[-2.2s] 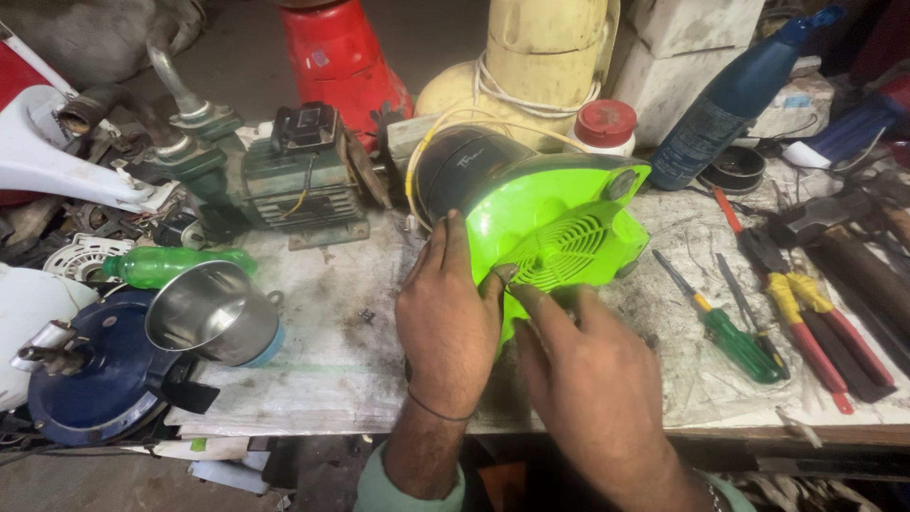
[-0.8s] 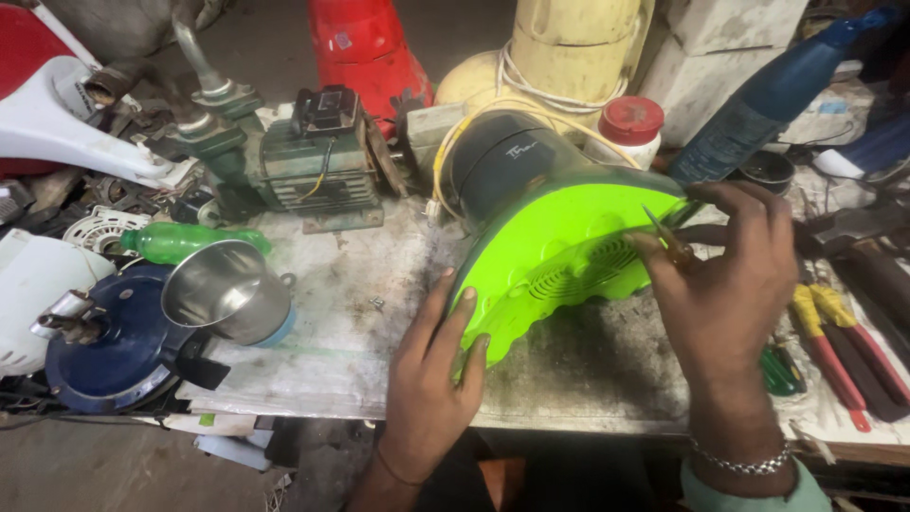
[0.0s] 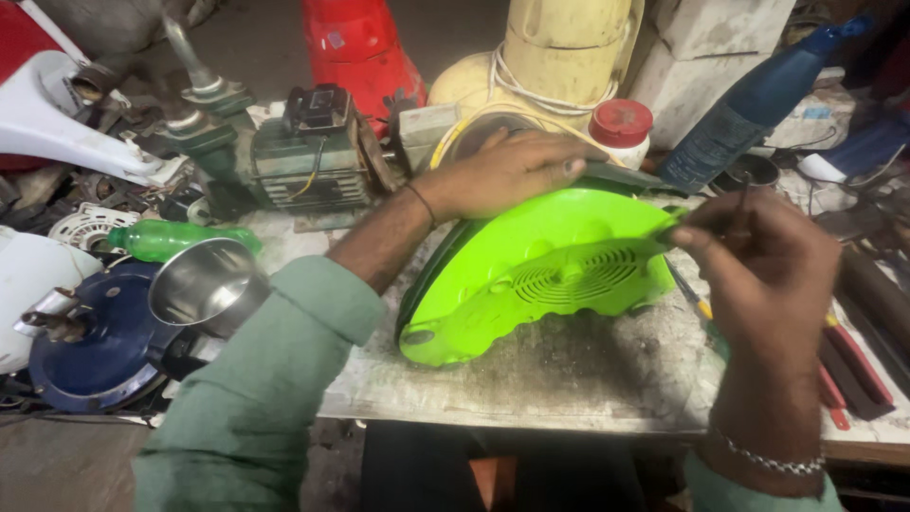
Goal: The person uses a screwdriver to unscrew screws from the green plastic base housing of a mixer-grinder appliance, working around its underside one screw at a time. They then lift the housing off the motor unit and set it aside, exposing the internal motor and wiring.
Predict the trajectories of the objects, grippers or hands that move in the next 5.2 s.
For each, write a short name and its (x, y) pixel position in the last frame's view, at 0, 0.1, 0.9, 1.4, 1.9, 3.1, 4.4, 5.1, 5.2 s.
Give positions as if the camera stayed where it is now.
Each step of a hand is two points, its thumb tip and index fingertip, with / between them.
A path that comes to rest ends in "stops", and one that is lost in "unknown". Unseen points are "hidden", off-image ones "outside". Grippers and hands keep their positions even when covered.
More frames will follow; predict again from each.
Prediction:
green plastic base housing: (547, 273) (550, 278) (556, 281) (560, 273) (579, 267) (609, 274) stops
black mixer-grinder motor unit: (500, 178) (501, 177) (487, 202) stops
small amber tester screwdriver: (739, 216) (748, 231) (735, 259) (748, 254) (774, 257) hidden hidden hidden hidden
left hand: (613, 166)/(632, 146) (612, 171)/(635, 147) (431, 379)/(390, 355) (459, 353)/(428, 307) (471, 345)/(449, 303) (476, 379)/(470, 338) (504, 285)/(528, 276) (523, 262)/(567, 256) (508, 262)/(551, 259)
right hand: (680, 239)/(690, 227) (678, 246)/(712, 267) (678, 272)/(699, 242) (685, 266)/(705, 237) (703, 263)/(721, 242) (741, 289)/(766, 280) (724, 273)/(740, 246) (714, 276)/(740, 253) (713, 276)/(739, 251)

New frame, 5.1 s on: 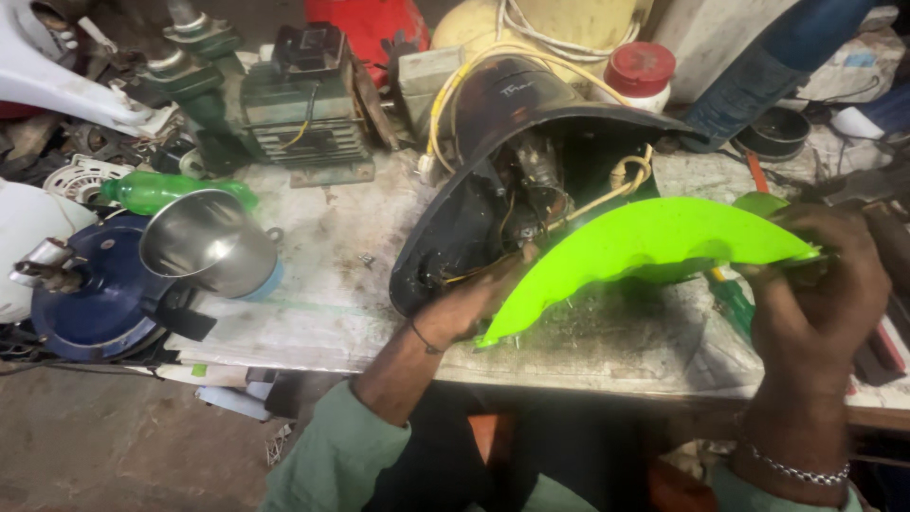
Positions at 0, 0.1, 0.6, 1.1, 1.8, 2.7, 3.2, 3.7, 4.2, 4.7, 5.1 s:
green plastic base housing: (640, 245) (642, 247) (631, 236) (648, 229) (658, 232) (662, 238) (661, 235) (640, 225) (604, 209) (502, 163) (424, 176)
small amber tester screwdriver: hidden hidden hidden hidden hidden (626, 333) (648, 314) (665, 301) hidden hidden hidden
left hand: (556, 238)/(596, 231) (540, 238)/(579, 234) (496, 280)/(529, 206) (554, 284)/(544, 193) (566, 271)/(594, 192) (559, 286)/(593, 205) (559, 283)/(576, 194) (537, 272)/(523, 202) (469, 243)/(446, 172) (372, 200)/(372, 156) (360, 174)/(402, 197)
right hand: (752, 257)/(785, 235) (752, 257)/(784, 233) (758, 226)/(798, 193) (744, 238)/(772, 212) (696, 301)/(734, 294) (594, 300)/(583, 286) (604, 294)/(604, 290) (631, 291)/(643, 280) (634, 319)/(648, 301) (567, 307)/(611, 209) (485, 308)/(493, 192)

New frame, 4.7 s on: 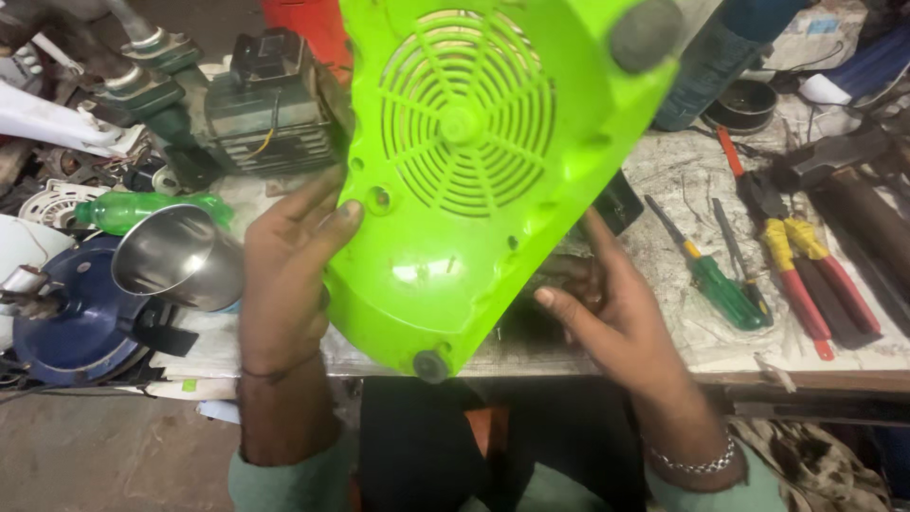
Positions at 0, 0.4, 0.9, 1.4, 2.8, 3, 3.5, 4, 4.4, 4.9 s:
green plastic base housing: (476, 164) (405, 181) (291, 163) (316, 191) (412, 277) (337, 289) (297, 294) (378, 319) (227, 288) (279, 100)
small amber tester screwdriver: hidden hidden (472, 226) (443, 216) hidden (462, 226) (450, 255) (473, 247) (503, 243) (547, 238)
left hand: (355, 209)/(353, 166) (343, 184)/(386, 202) (336, 226)/(361, 221) (366, 219)/(373, 199) (357, 220)/(386, 221) (363, 235)/(390, 235) (365, 257)/(390, 247) (352, 249)/(377, 235) (316, 234)/(343, 212) (239, 142)/(280, 124)
right hand: (550, 296)/(584, 199) (471, 303)/(469, 193) (452, 242)/(452, 190) (409, 239)/(455, 250) (425, 263)/(413, 226) (427, 239)/(440, 242) (427, 271)/(418, 246) (453, 273)/(439, 274) (480, 270)/(468, 259) (510, 262)/(494, 249)

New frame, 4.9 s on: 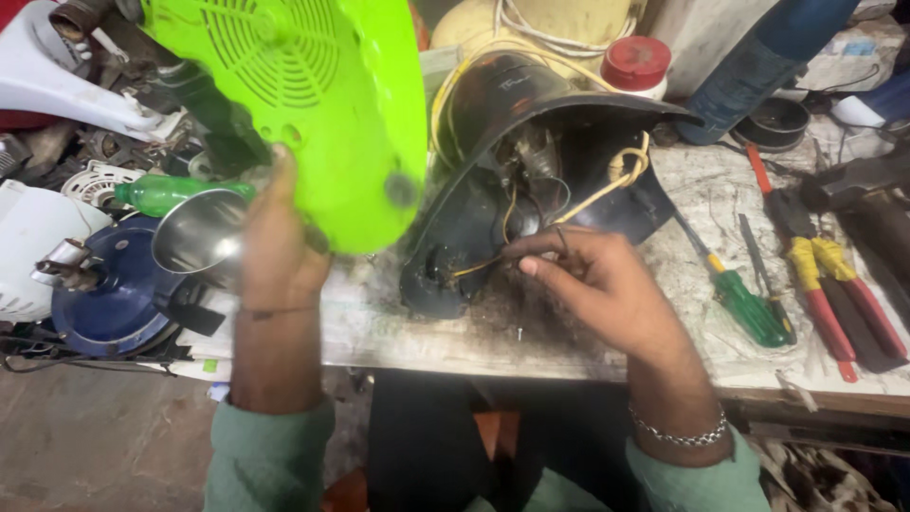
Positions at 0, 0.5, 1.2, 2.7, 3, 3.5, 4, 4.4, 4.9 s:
green plastic base housing: (316, 100) (295, 63) (424, 135) stops
black mixer-grinder motor unit: (537, 168) (537, 168) (537, 168) (579, 194) stops
small amber tester screwdriver: (563, 245) (579, 251) (596, 265) (737, 289) (619, 322) (575, 335) (565, 324) (620, 306) (616, 327)
small metal screw: (519, 334) (519, 334) (519, 334) (519, 334) (519, 334) (511, 340) (505, 346) (533, 332) (560, 319)
left hand: (276, 137)/(314, 121) (305, 62)/(328, 34) (396, 88)/(410, 92) (457, 299)/(447, 240) (453, 342)/(442, 327) (529, 368)/(533, 356) (510, 350)/(513, 332) (567, 333)/(557, 330) (566, 319)/(571, 307)
right hand: (525, 266)/(510, 252) (539, 274)/(525, 256) (547, 297)/(539, 279) (694, 266)/(710, 260) (612, 331)/(614, 319) (591, 342)/(576, 325) (576, 333)/(566, 309) (609, 313)/(609, 292) (588, 330)/(590, 307)

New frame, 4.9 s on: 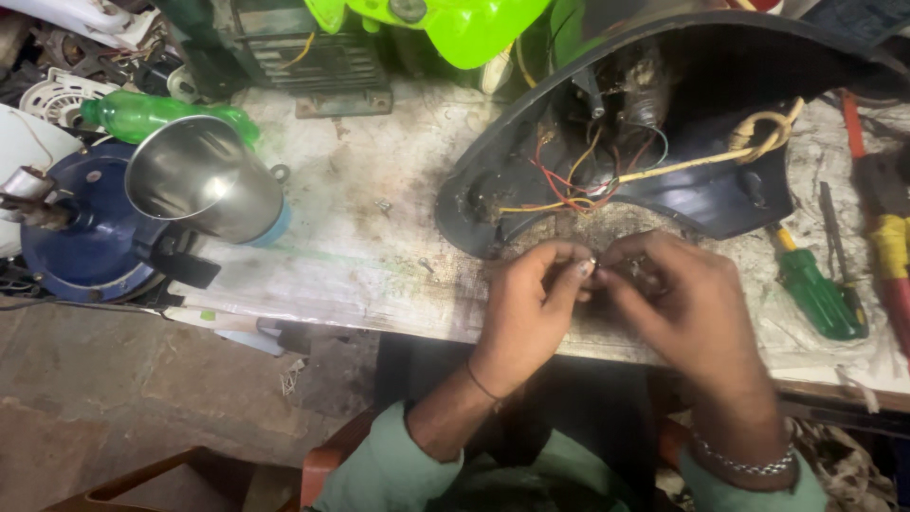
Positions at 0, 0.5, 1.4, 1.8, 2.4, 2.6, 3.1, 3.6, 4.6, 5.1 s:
black mixer-grinder motor unit: (628, 114) (628, 114) (628, 114) (628, 114) (628, 114) (628, 114) (626, 121) (633, 133) (628, 137) (629, 143)
small amber tester screwdriver: (643, 279) (641, 292) (696, 277) (698, 278) (699, 276) (694, 261) (818, 218) (872, 248) (871, 229) (871, 211)
green-handled screwdriver: (808, 279) (808, 279) (808, 279) (808, 279) (808, 279) (808, 279) (808, 279) (808, 279) (830, 201) (783, 239)
small metal screw: (587, 266) (492, 292) (388, 208) stops
small metal screw: (590, 265) (495, 292) (394, 208) stops
small metal screw: (427, 265) (427, 265) (429, 266) (425, 262) (375, 210) stops
left hand: (586, 267)/(592, 253) (500, 294)/(501, 280) (431, 275)/(428, 262) (414, 267)/(417, 267) (367, 214)/(364, 208) (403, 209)/(392, 186) (444, 219)/(435, 172) (434, 228)/(426, 181) (424, 239)/(416, 199) (422, 243)/(416, 203)
right hand: (610, 280)/(616, 254) (607, 287)/(621, 266) (648, 272)/(664, 249) (653, 274)/(666, 252) (650, 271)/(663, 254) (657, 258)/(669, 244) (825, 250)/(844, 213) (839, 245)/(846, 235) (799, 242)/(840, 227) (788, 283)/(813, 251)

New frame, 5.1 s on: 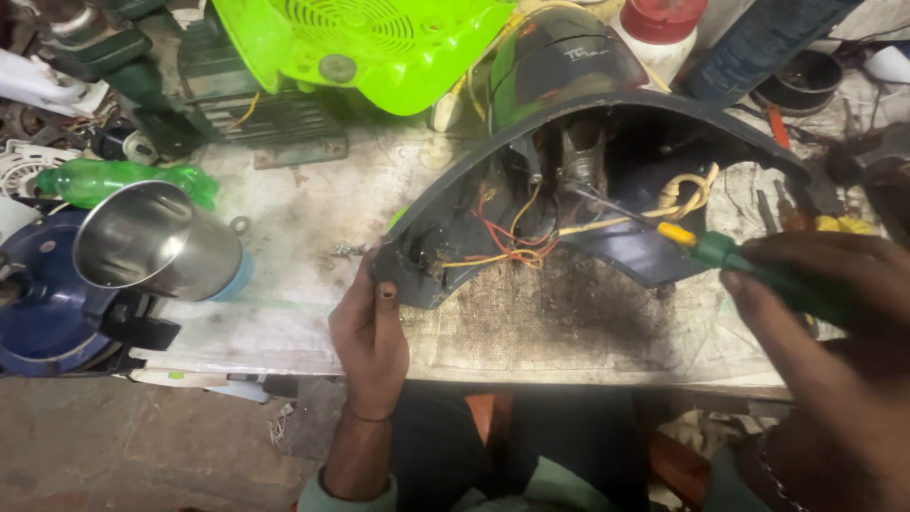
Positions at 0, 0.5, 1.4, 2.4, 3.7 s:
green-handled screwdriver: (718, 253) (727, 205) (832, 241) (802, 266) (687, 272)
right hand: (736, 292)/(756, 258) (733, 262)/(770, 231) (832, 286)/(846, 264) (797, 281)/(822, 251) (709, 314)/(714, 270)

